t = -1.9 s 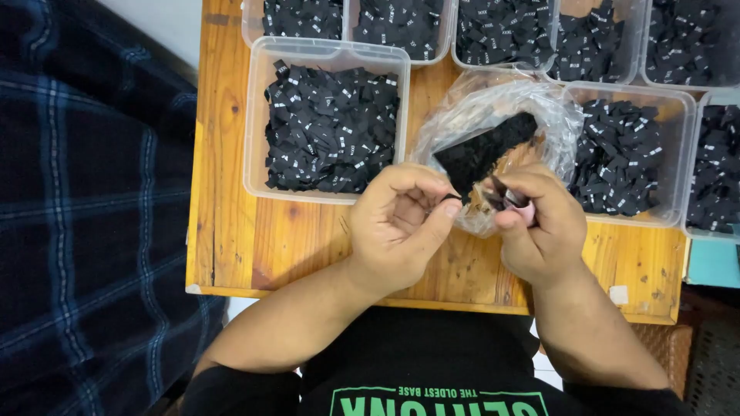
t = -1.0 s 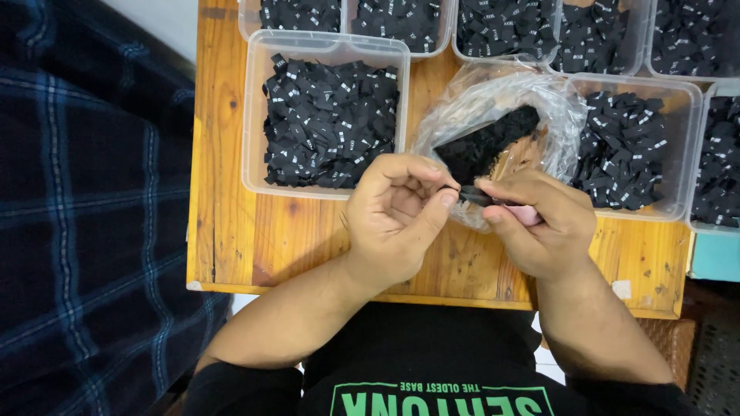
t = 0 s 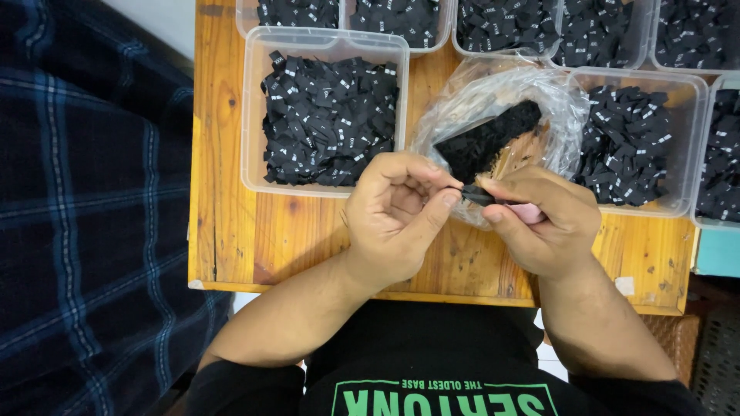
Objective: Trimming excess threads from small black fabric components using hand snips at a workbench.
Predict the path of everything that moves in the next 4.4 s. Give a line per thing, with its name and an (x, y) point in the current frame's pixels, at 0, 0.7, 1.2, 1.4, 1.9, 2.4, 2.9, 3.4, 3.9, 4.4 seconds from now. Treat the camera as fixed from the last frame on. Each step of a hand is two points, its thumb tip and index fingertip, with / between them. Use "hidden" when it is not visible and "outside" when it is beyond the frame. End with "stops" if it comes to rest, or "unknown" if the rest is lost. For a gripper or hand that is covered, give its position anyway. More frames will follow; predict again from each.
left hand: (455, 190)/(436, 171) (454, 194)/(434, 173) (454, 193)/(434, 171) (454, 194)/(434, 173) (453, 194)/(435, 177) (452, 196)/(437, 179) (457, 197)/(441, 180) (459, 200)/(441, 188) (463, 204)/(445, 185) (462, 205)/(445, 183)

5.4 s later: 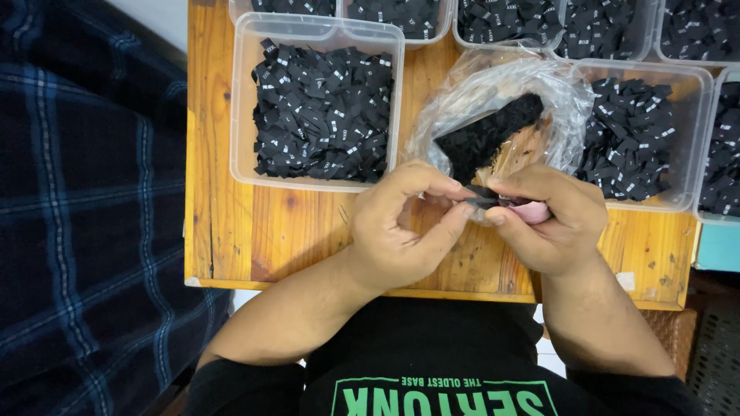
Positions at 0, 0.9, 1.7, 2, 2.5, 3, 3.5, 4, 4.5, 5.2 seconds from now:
left hand: (470, 204)/(460, 192) (476, 204)/(481, 191) (479, 205)/(476, 197) (480, 206)/(480, 198) (485, 210)/(487, 202) (484, 213)/(481, 207) (485, 207)/(482, 207) (487, 205)/(485, 205) (480, 204)/(486, 199) (491, 208)/(492, 191)
right hand: (488, 210)/(497, 183) (501, 212)/(504, 179) (500, 210)/(501, 177) (499, 208)/(501, 178) (495, 207)/(496, 177) (493, 207)/(494, 177) (485, 201)/(490, 176) (484, 202)/(489, 178) (497, 204)/(503, 174) (477, 229)/(483, 174)

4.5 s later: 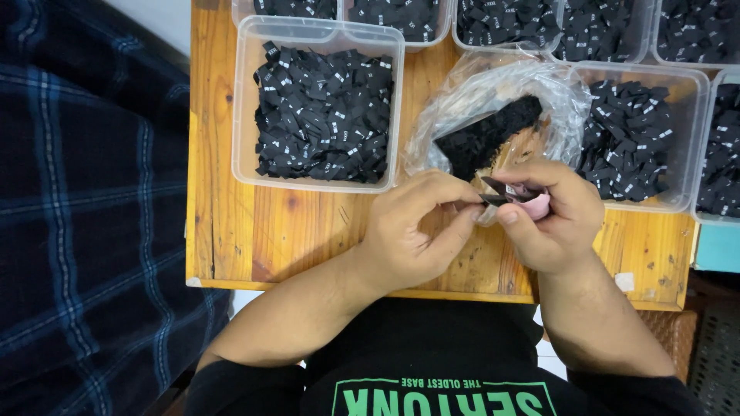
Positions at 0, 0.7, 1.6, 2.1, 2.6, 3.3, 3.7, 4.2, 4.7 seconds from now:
black thread snips wrapped in pink cloth: (519, 199) (508, 209) (509, 225) (509, 235) (510, 241) (537, 200) (555, 192) (568, 209) (537, 201)
small black fabric size label: (474, 205) (469, 205) (483, 234) (485, 242) (491, 239) (468, 205) stops
left hand: (479, 203)/(484, 199) (489, 207)/(490, 191) (478, 243)/(485, 227) (483, 247)/(487, 237) (488, 242)/(494, 236) (462, 208)/(477, 201) stops
right hand: (496, 204)/(502, 175) (476, 229)/(482, 174) (484, 252)/(480, 225) (484, 268)/(475, 245) (485, 260)/(503, 262) (522, 205)/(484, 212) (549, 189)/(512, 214) (507, 226)/(535, 228) (533, 213)/(481, 186)

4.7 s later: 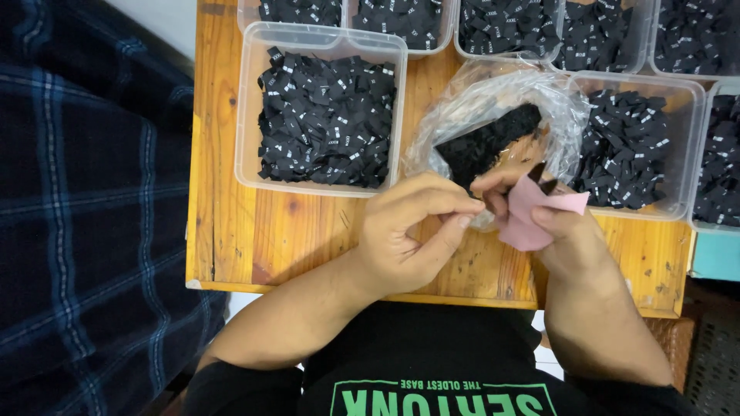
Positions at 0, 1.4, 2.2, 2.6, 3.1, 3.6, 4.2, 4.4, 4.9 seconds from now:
black thread snips wrapped in pink cloth: (538, 206) (514, 204) (512, 206) (511, 206) (517, 203) (540, 205) (555, 205) (561, 203) (559, 197)
small black fabric size label: (473, 214) (470, 225) (471, 224) (471, 225) (467, 221) (475, 205) (475, 188) (479, 182) (492, 178)
left hand: (469, 212)/(481, 208) (485, 224)/(495, 219) (484, 226)/(490, 218) (486, 226)/(490, 218) (483, 219)/(488, 215) (478, 209)/(479, 201) (451, 193)/(480, 183) (453, 197)/(476, 176) (464, 207)/(485, 171)
right hand: (534, 218)/(483, 190) (505, 208)/(486, 207) (501, 209)/(498, 210) (497, 206)/(497, 212) (509, 206)/(493, 197) (525, 209)/(498, 194) (529, 217)/(532, 237) (540, 216)/(539, 233) (511, 204)/(502, 191)

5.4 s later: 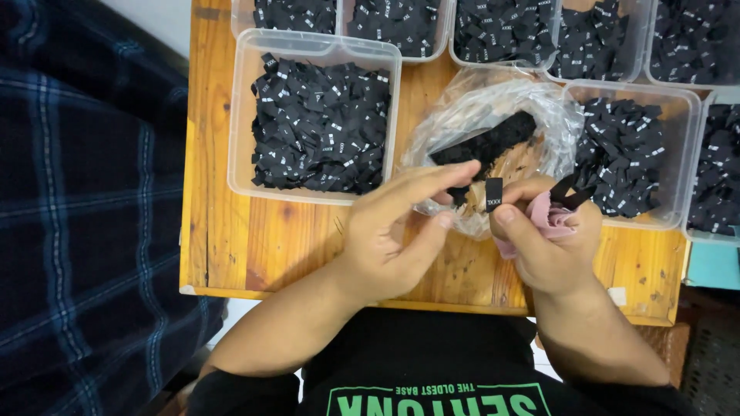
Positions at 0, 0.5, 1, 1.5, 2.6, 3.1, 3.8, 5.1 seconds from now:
black thread snips wrapped in pink cloth: (555, 211) (601, 112) (530, 33) hidden (636, 189) (601, 190) (569, 187) (573, 181)
small black fabric size label: (494, 194) (538, 89) hidden hidden hidden hidden hidden hidden
small black fabric size label: hidden hidden hidden hidden (327, 154) (483, 168) (497, 177) (501, 172)
left hand: (450, 211)/(465, 171) (338, 159)/(344, 140) (298, 147)/(308, 137) (309, 141)/(321, 140) (339, 152)/(334, 154) (486, 179)/(486, 164) (503, 192)/(504, 166) (494, 177)/(496, 175)
right hand: (502, 207)/(501, 207) (551, 102)/(558, 139) (502, 56)/(511, 71) (628, 72)/(574, 75) (594, 184)/(563, 175) (557, 184)/(536, 171) (510, 175)/(508, 175) (520, 179)/(508, 164)

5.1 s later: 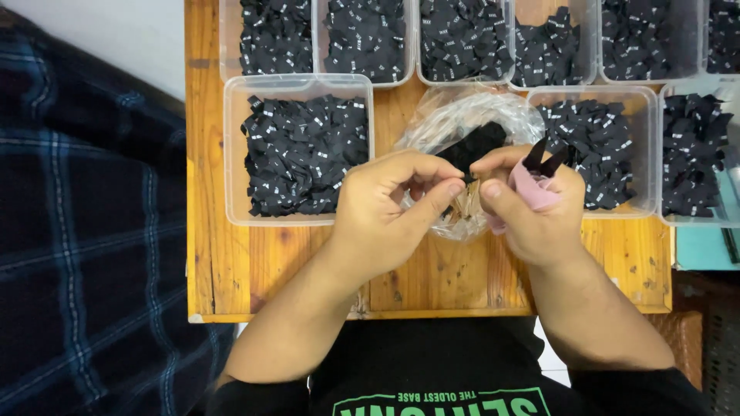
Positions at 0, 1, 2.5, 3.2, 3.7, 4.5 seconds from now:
black thread snips wrapped in pink cloth: (536, 180) (536, 187) (513, 201) (532, 187) (533, 187) (526, 187)
right hand: (488, 183)/(478, 170) (479, 183)/(477, 181) (463, 195)/(464, 197) (480, 186)/(476, 181) (482, 181)/(482, 186) (481, 185)/(475, 182)

